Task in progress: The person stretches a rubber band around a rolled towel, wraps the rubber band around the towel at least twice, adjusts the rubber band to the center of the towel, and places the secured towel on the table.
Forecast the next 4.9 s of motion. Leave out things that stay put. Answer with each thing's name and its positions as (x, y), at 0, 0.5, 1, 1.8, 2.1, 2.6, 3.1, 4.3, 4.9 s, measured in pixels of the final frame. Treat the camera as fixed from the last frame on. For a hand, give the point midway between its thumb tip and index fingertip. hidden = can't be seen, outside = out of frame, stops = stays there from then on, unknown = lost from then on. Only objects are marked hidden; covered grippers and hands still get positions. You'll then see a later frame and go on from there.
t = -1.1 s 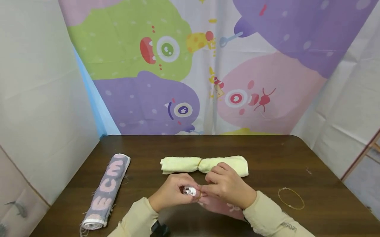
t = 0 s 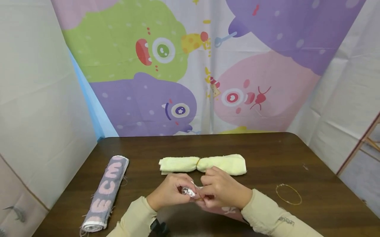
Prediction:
pink rolled towel: (218, 209) (218, 208) (216, 207) (217, 210) (217, 211) (215, 208) (214, 207) (205, 190) (212, 193)
yellow rubber band: (198, 194) (197, 194) (196, 194) (199, 198) (199, 198) (194, 193) (199, 193) (209, 190) (211, 191)
left hand: (193, 190) (191, 187) (191, 186) (194, 191) (193, 190) (192, 181) (190, 180) (186, 167) (190, 184)
right hand: (202, 191) (198, 186) (197, 191) (199, 194) (200, 198) (193, 188) (200, 187) (200, 184) (205, 193)

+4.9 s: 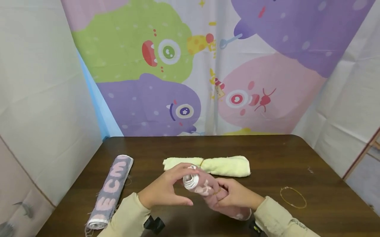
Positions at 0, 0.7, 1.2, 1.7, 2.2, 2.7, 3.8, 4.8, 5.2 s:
pink rolled towel: (216, 194) (213, 201) (212, 207) (208, 212) (204, 203) (205, 200) (211, 194) (206, 197) (203, 193)
yellow rubber band: (215, 192) (203, 195) (200, 199) (198, 206) (203, 209) (207, 204) (213, 194) (207, 201) (206, 199)
left hand: (194, 184) (195, 179) (194, 178) (193, 179) (184, 172) (182, 168) (187, 175) (187, 173) (190, 173)

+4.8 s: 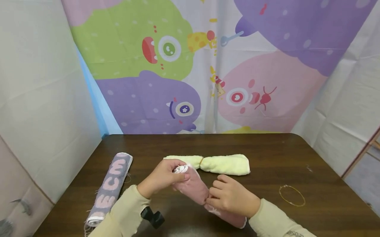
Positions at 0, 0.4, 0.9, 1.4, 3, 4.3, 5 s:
pink rolled towel: (205, 196) (203, 191) (203, 189) (205, 189) (206, 177) stops
yellow rubber band: (207, 199) (206, 197) (207, 195) (210, 193) (206, 177) stops
left hand: (187, 171) (190, 171) (187, 168) (182, 166) (175, 170) (115, 160) (117, 162)
right hand: (203, 195) (204, 194) (205, 192) (206, 190) (225, 173) (248, 165) (277, 176)

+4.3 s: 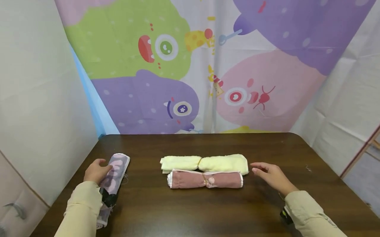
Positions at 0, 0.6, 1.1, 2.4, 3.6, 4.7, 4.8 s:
purple lettered rolled towel: (112, 186) (110, 187) (113, 187) (124, 174) (160, 179) (185, 185) (185, 185)
yellow rubber band: (292, 197) (292, 197) (289, 195) (287, 194) (261, 177) (230, 175) (230, 176)
left hand: (111, 161) (114, 163) (120, 166) (132, 151) (170, 162) (193, 183) (193, 182)
right hand: (246, 165) (276, 177) (285, 199) (288, 198) (255, 166) (228, 165) (226, 165)

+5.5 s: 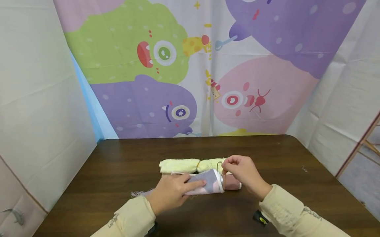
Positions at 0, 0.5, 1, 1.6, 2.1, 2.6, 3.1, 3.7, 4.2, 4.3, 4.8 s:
purple lettered rolled towel: (185, 186) (178, 192) (187, 192) (189, 194) (190, 194) (190, 197) (188, 195) (188, 195) (189, 196) (189, 196) (192, 197)
yellow rubber band: (221, 174) (215, 175) (207, 166) (205, 169) (207, 163) (208, 170) (206, 166) (210, 167) (208, 170) (209, 171) (214, 167)
left hand: (197, 184) (201, 186) (195, 176) (193, 172) (194, 163) (197, 168) (193, 164) stops
right hand: (219, 165) (214, 171) (210, 173) (212, 173) (211, 171) (208, 173) (214, 166) (216, 172) (214, 182) (215, 180) (228, 172)

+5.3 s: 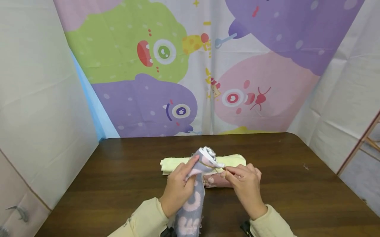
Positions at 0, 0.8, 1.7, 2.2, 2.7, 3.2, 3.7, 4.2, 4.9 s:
purple lettered rolled towel: (195, 194) (199, 195) (198, 200) (200, 204) (199, 203) (201, 203) (203, 202) (208, 197) (213, 183)
yellow rubber band: (214, 167) (213, 169) (217, 180) (219, 184) (216, 185) (214, 184) (211, 180) (215, 170) (194, 165)
left hand: (194, 162) (198, 164) (207, 181) (211, 188) (205, 186) (204, 183) (204, 178) (207, 165) (188, 154)
right hand: (217, 169) (209, 173) (218, 175) (210, 186) (213, 184) (217, 186) (212, 178) (216, 166) (215, 184)

